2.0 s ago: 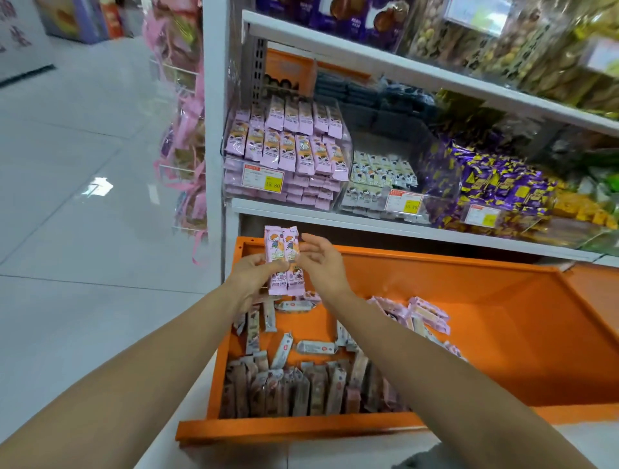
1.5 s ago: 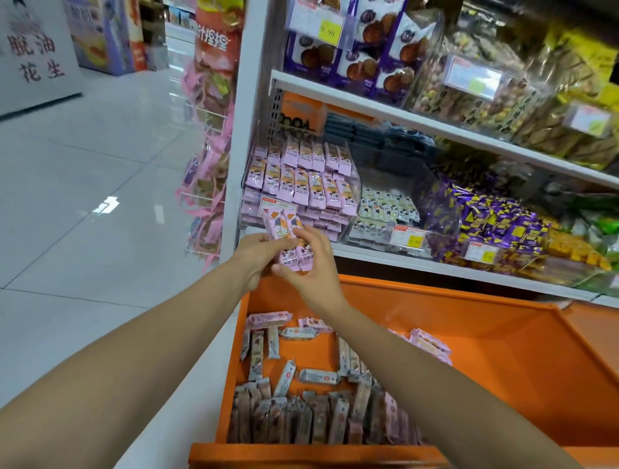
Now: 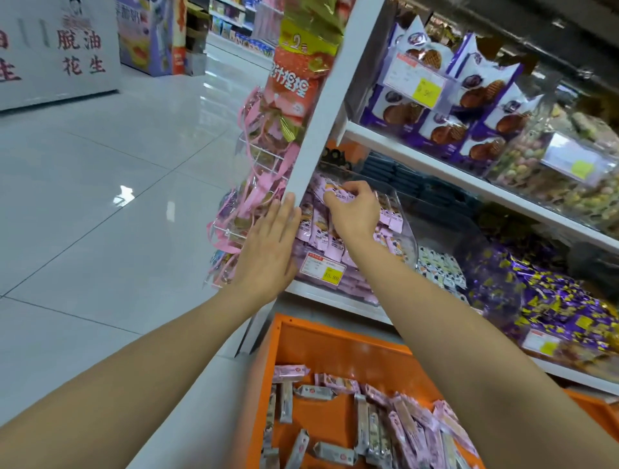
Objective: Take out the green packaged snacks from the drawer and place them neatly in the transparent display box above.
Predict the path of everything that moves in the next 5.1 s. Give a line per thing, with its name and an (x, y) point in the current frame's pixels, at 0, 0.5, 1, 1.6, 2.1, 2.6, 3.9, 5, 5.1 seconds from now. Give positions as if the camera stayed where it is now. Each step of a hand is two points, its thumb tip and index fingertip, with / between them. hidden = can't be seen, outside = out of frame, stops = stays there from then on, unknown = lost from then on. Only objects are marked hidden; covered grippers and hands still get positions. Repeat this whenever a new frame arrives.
pair of pink snack bars: (332, 191) (323, 194) (315, 190) stops
pair of green snack bars: hidden hidden hidden hidden hidden hidden (369, 383) (497, 265) (488, 270)
left hand: (290, 258)/(294, 206) (280, 261)/(293, 208) (295, 279)/(304, 247) (293, 376)/(287, 338) (294, 379)/(285, 341) (295, 382)/(286, 344) (382, 397)/(372, 376) (427, 285)/(431, 264) (425, 286)/(426, 264)
right hand: (327, 190)/(341, 185) (304, 190)/(315, 188) (328, 204)/(323, 198) (299, 388)/(296, 389) outside outside (375, 359)/(367, 354) (501, 243)/(496, 249) (487, 248)/(487, 253)

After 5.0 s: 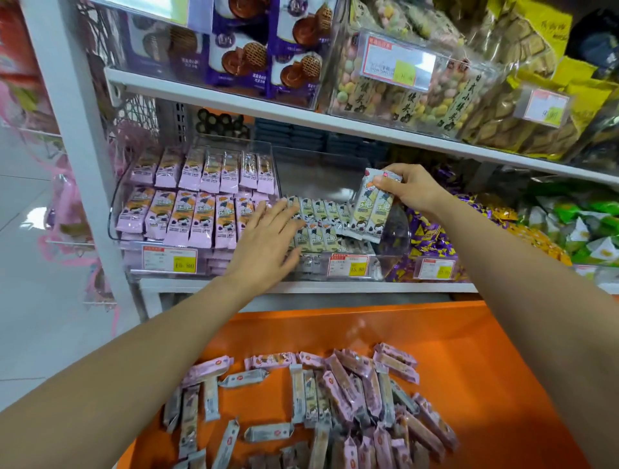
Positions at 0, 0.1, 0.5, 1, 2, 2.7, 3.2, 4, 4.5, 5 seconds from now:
pair of green snack bars: (372, 204) (368, 211) (355, 234) (352, 240) (350, 235) stops
green snack bar: hidden hidden hidden hidden hidden hidden (249, 463) (252, 468) (258, 459) (247, 446)
green snack bar: hidden hidden hidden hidden hidden hidden hidden hidden (225, 461) (231, 440)
left hand: (298, 246)/(302, 221) (297, 247)/(299, 222) (295, 250)/(299, 222) (294, 250)/(298, 224) (202, 376)/(200, 363) (186, 402)/(186, 369) (213, 456)/(226, 439) (222, 468)/outside (230, 420)/(231, 428) (239, 392)/(234, 401)
right hand: (374, 178)/(374, 186) (365, 187)/(368, 193) (344, 218)/(348, 217) (345, 231)/(347, 221) (237, 337)/(236, 341) outside (256, 442)/(255, 424) (263, 440)/(260, 421) (260, 433)/(253, 418) (249, 411)/(248, 417)

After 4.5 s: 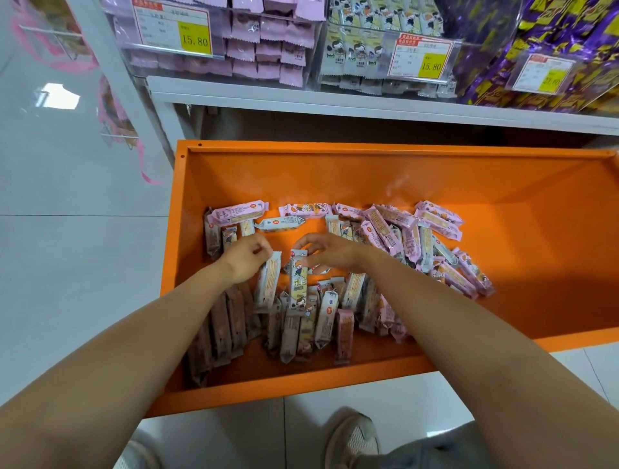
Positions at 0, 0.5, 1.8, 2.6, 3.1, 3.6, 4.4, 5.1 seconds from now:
green snack bar: (299, 282) (288, 270) (298, 238) (328, 210) (361, 136) (415, 75) (496, 12) (462, 34)
green snack bar: (268, 281) (272, 267) (279, 240) (305, 202) (333, 141) (377, 84) (394, 37) (383, 50)
left hand: (270, 250)/(271, 256) (277, 226)/(273, 237) (286, 225)/(285, 224) (331, 204)/(317, 186) (361, 125)/(349, 127) (401, 81)/(399, 83) (405, 58)/(405, 49) (398, 54)/(384, 51)
right hand: (300, 262)/(292, 251) (288, 242)/(288, 246) (298, 216)/(300, 209) (322, 161)/(321, 157) (353, 170)/(368, 124) (402, 120)/(419, 67) (505, 23)/(521, 17) (489, 20)/(481, 51)

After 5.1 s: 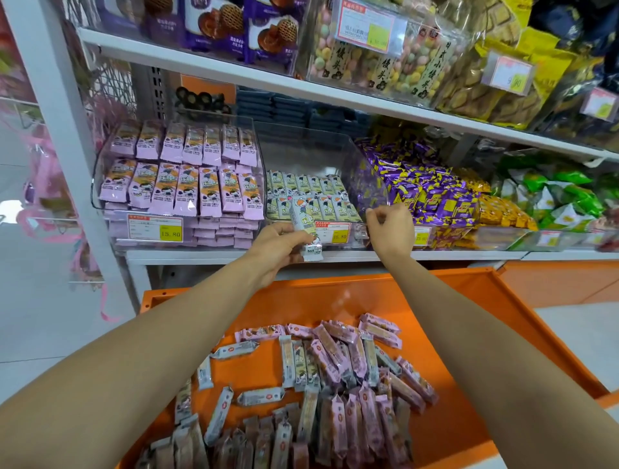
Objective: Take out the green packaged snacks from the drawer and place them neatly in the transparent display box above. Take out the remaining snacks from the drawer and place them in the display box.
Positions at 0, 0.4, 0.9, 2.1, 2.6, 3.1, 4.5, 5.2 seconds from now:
green snack bar: (306, 228) (304, 217) (345, 193) (336, 180) (340, 183) stops
left hand: (313, 238)/(305, 231) (318, 225)/(311, 232) (278, 209)/(279, 184) (272, 209)/(271, 187) (203, 326)/(205, 307) (174, 344)/(166, 308) (229, 374)/(223, 332) (234, 357)/(237, 339)
right hand: (371, 209)/(369, 228) (313, 238)/(325, 223) (346, 197)/(358, 193) (324, 178)/(323, 173) (240, 269)/(236, 270) (174, 434)/(181, 415) (241, 337)/(243, 328) (245, 323)/(253, 308)

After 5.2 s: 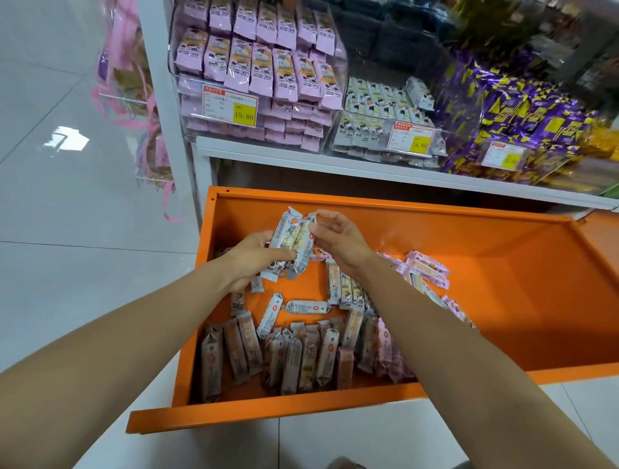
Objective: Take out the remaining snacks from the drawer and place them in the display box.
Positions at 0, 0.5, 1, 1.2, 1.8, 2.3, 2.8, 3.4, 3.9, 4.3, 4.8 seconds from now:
pair of green snack bars: (291, 244) (287, 239) (291, 233) (288, 218) (337, 165) (412, 85) (401, 90) stops
left hand: (296, 256)/(297, 243) (293, 240)/(291, 233) (299, 230)/(296, 230) (299, 217)/(297, 217) (353, 172)/(349, 175) (360, 80)/(362, 70) (347, 105)/(348, 80) (345, 107)/(346, 84) (346, 107)/(350, 79) (287, 178)/(289, 169) (228, 250)/(234, 226)
right hand: (307, 227)/(314, 215) (298, 232)/(299, 221) (307, 221)/(305, 220) (294, 235)/(298, 201) (336, 184)/(353, 152) (417, 89)/(435, 72) (397, 87)/(421, 82) (390, 92)/(410, 86) (396, 74)/(403, 68) (340, 100)/(334, 102) (226, 308)/(225, 295)

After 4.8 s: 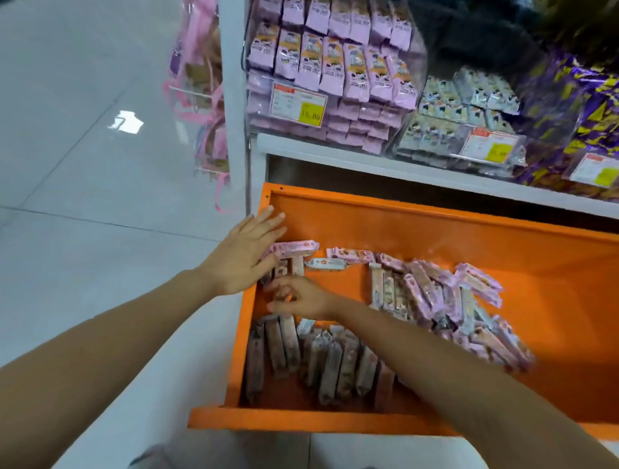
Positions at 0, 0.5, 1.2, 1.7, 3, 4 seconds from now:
heap of pale green and pink snack bars: (329, 366) (329, 366) (319, 376) (334, 358) (371, 357) (373, 355)
left hand: (281, 251)/(286, 226) (278, 251)/(282, 224) (279, 251)/(283, 224) (279, 250)/(282, 225) (281, 250)/(283, 225) (324, 260)/(320, 250)
right hand: (271, 306)/(270, 292) (273, 328)/(271, 303) (278, 356)/(265, 331) (305, 315)/(298, 292) (329, 301)/(323, 282) (359, 299)/(363, 276)

